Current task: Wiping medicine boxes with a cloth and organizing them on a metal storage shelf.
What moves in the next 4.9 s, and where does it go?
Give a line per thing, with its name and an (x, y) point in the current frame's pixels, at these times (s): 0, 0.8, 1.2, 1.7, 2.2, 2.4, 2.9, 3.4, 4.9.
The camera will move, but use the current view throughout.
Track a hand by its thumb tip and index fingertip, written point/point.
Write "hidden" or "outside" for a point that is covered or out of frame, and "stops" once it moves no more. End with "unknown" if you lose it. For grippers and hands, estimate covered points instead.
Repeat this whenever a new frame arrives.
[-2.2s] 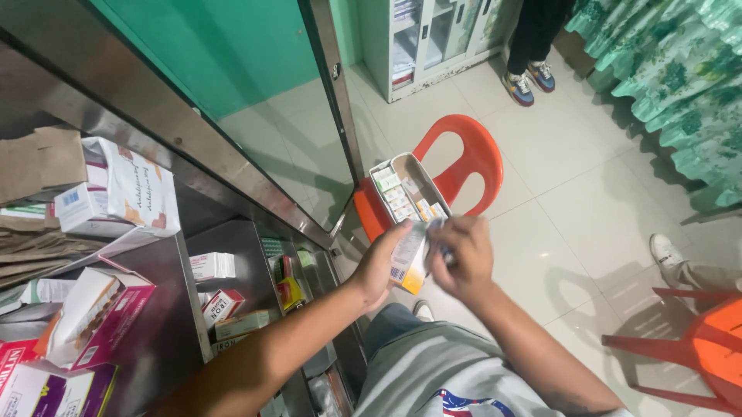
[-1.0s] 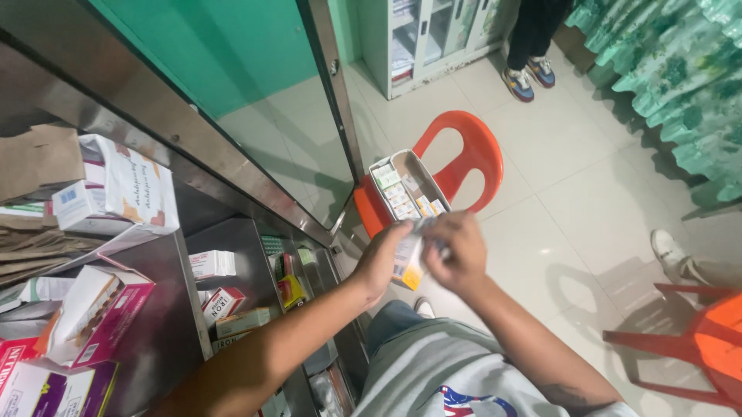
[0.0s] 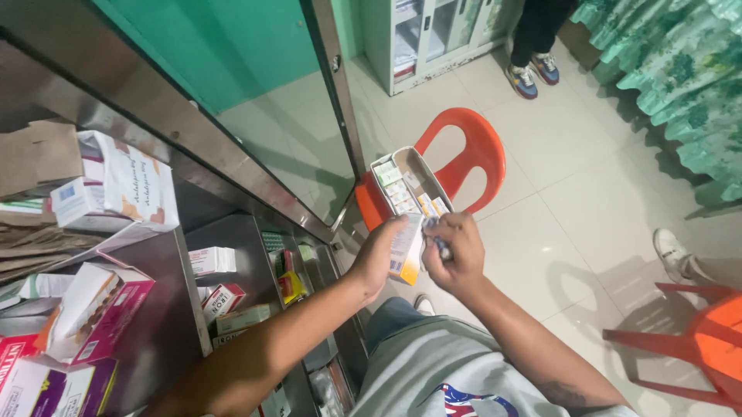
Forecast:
white and orange multivitamin box: (406, 249) (404, 256) (402, 260) (403, 245) (398, 257) (400, 250) (389, 250) (390, 246) (397, 238)
blue and white patterned cloth: (438, 237) (434, 237) (430, 235) (416, 265) (422, 258) (427, 236) (412, 248) (410, 243) (405, 272)
left hand: (411, 219)/(424, 223) (416, 222)/(427, 222) (413, 221)/(423, 224) (406, 225)/(413, 225) (397, 222)/(412, 224) (393, 216)/(410, 222) (387, 214)/(405, 217) (382, 212)/(394, 214) (393, 210)/(403, 218)
right hand: (426, 246)/(422, 234) (424, 243)/(445, 214) (424, 247)/(443, 221) (411, 276)/(419, 256) (413, 270)/(412, 249) (419, 255)/(417, 230) (416, 268)/(412, 234) (409, 261)/(403, 234) (410, 285)/(401, 257)

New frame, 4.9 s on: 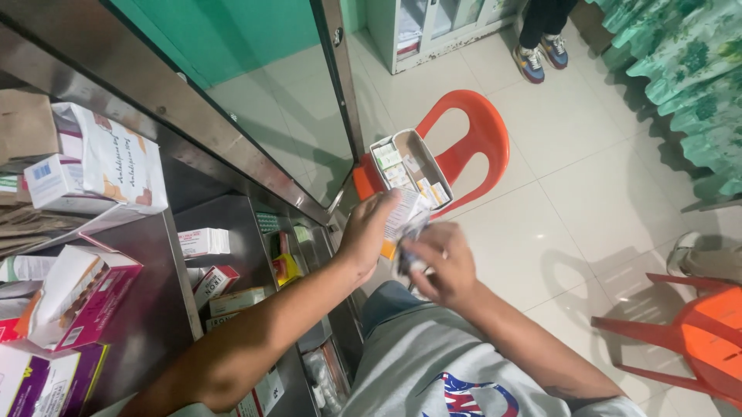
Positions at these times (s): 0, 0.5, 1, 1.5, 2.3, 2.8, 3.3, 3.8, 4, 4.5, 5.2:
white and orange multivitamin box: (403, 220) (409, 218) (402, 220) (402, 231) (409, 223) (405, 231) (426, 214) (430, 215) (428, 217) (427, 219) (452, 235)
blue and white patterned cloth: (409, 255) (404, 260) (418, 239) (436, 226) (410, 263) (433, 232) (455, 223) (455, 229) (445, 237) (453, 224) (438, 256)
left hand: (401, 191)/(411, 200) (396, 195)/(405, 202) (394, 195)/(403, 200) (420, 205)/(415, 204) (410, 195)/(421, 200) (419, 212)/(420, 212) (417, 232)/(440, 192) (415, 230)/(442, 199) (413, 229)/(441, 198) (412, 229)/(442, 200) (449, 251)/(454, 211)
right hand: (414, 269)/(406, 240) (409, 276)/(400, 246) (416, 253)/(412, 223) (429, 246)/(428, 216) (411, 270)/(403, 241) (428, 244)/(426, 218) (449, 221)/(465, 204) (447, 232)/(458, 219) (439, 236)/(450, 224) (449, 226)/(458, 216) (450, 208)/(441, 194)

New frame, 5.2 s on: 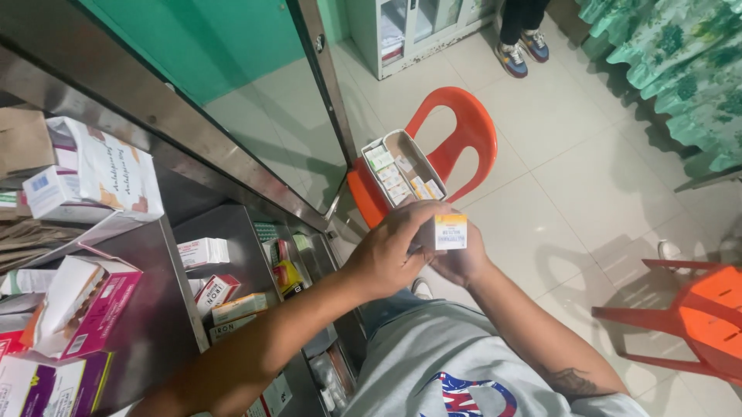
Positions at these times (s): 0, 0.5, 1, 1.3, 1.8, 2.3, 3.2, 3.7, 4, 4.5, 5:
white and orange multivitamin box: (446, 232) (445, 233) (442, 229) (444, 232) (440, 228) (430, 219) (429, 227) (462, 262) (465, 260) (436, 243) (445, 252)
blue and white patterned cloth: (436, 254) (432, 256) (437, 253) (463, 231) (447, 250) (446, 246) (453, 243) (453, 280) (487, 271) (469, 280) (482, 276)
left hand: (445, 247)/(446, 207) (442, 244)/(444, 208) (438, 242)/(440, 206) (440, 244)/(443, 207) (441, 243)/(439, 201) (440, 242)/(429, 194) (437, 247)/(429, 203) (445, 273)/(469, 243) (461, 278)/(470, 238) (445, 233)/(451, 221) (453, 239)/(465, 237)
right hand: (444, 205)/(434, 192) (453, 209)/(433, 205) (452, 210)/(432, 217) (452, 206)/(430, 215) (448, 213)/(427, 217) (448, 210)/(428, 218) (444, 211)/(427, 218) (456, 245)/(445, 245) (470, 262)/(472, 260) (470, 303)/(473, 266) (477, 285)/(494, 249)

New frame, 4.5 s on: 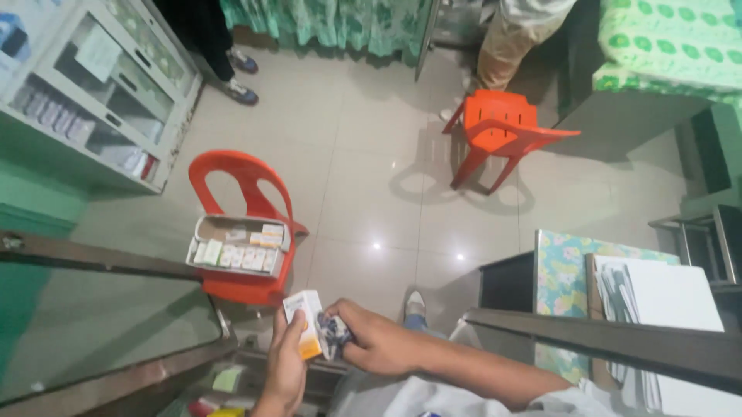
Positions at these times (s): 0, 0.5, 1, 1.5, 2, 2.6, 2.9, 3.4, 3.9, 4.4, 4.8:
white and orange multivitamin box: (305, 323) (312, 325) (323, 327) (324, 329) (318, 327) (319, 323) (323, 325) (313, 314) (306, 317) (303, 314) (301, 311)
blue and white patterned cloth: (334, 332) (332, 324) (342, 310) (340, 305) (330, 324) (333, 341) (348, 283) (325, 345) (327, 331) (320, 329) (318, 329)
left hand: (301, 312)/(300, 297) (306, 312)/(314, 299) (312, 310)/(323, 301) (313, 311)/(325, 306) (305, 306)/(320, 297) (303, 305)/(317, 294) (305, 308)/(324, 295) (296, 302)/(309, 288) (291, 301)/(304, 287) (290, 301)/(300, 286) (289, 299)/(293, 280)
right hand: (352, 344)/(325, 321) (337, 332)/(319, 300) (345, 319)/(330, 298) (342, 319)/(326, 295) (327, 343)/(316, 315) (327, 358)/(316, 330) (345, 291)/(339, 277) (324, 357)/(312, 345) (325, 341)/(323, 320) (320, 337)/(311, 317) (322, 337)/(305, 318)

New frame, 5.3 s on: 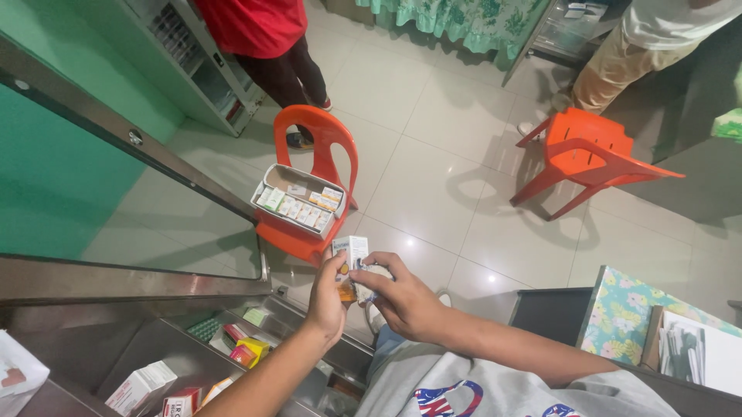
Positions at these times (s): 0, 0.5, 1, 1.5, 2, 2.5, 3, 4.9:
white and orange multivitamin box: (349, 265) (353, 268) (356, 267) (358, 268) (358, 262) (362, 269) (364, 283) outside
blue and white patterned cloth: (368, 285) (367, 292) (369, 284) (373, 288) (371, 297) (375, 294) (387, 301) hidden
left hand: (340, 253)/(343, 236) (345, 258)/(354, 246) (346, 254)/(360, 256) (349, 251)/(359, 245) (345, 241)/(353, 232) (354, 250)/(359, 240) (357, 257)/(364, 249) outside
right hand: (375, 294)/(352, 273) (373, 306)/(354, 280) (363, 299)/(354, 284) (361, 305)/(352, 289) (361, 313)/(349, 296) (364, 308)/(355, 292) (385, 312)/(372, 297) unknown

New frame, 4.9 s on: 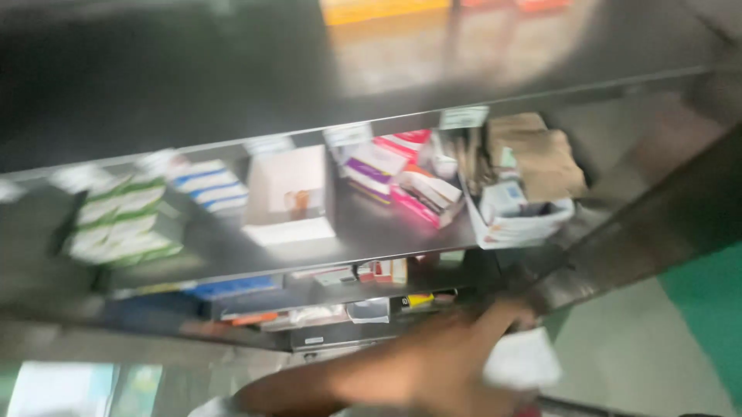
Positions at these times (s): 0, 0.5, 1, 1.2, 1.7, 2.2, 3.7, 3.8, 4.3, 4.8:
white and orange multivitamin box: (522, 359) (453, 274) (573, 2) (549, 7) (530, 3) outside outside outside outside outside
blue and white patterned cloth: hidden outside (709, 77) (700, 72) (675, 82) (678, 86) (674, 89) (671, 89) (664, 90) (659, 93)
left hand: (529, 413)/(542, 329) (427, 304)/(493, 203) (596, 35)/outside (596, 54)/outside (532, 123)/(531, 75) (534, 110)/(533, 81) (564, 53)/(548, 19) (562, 55)/(549, 19) (561, 56)/(544, 19) (559, 52)/(538, 22)

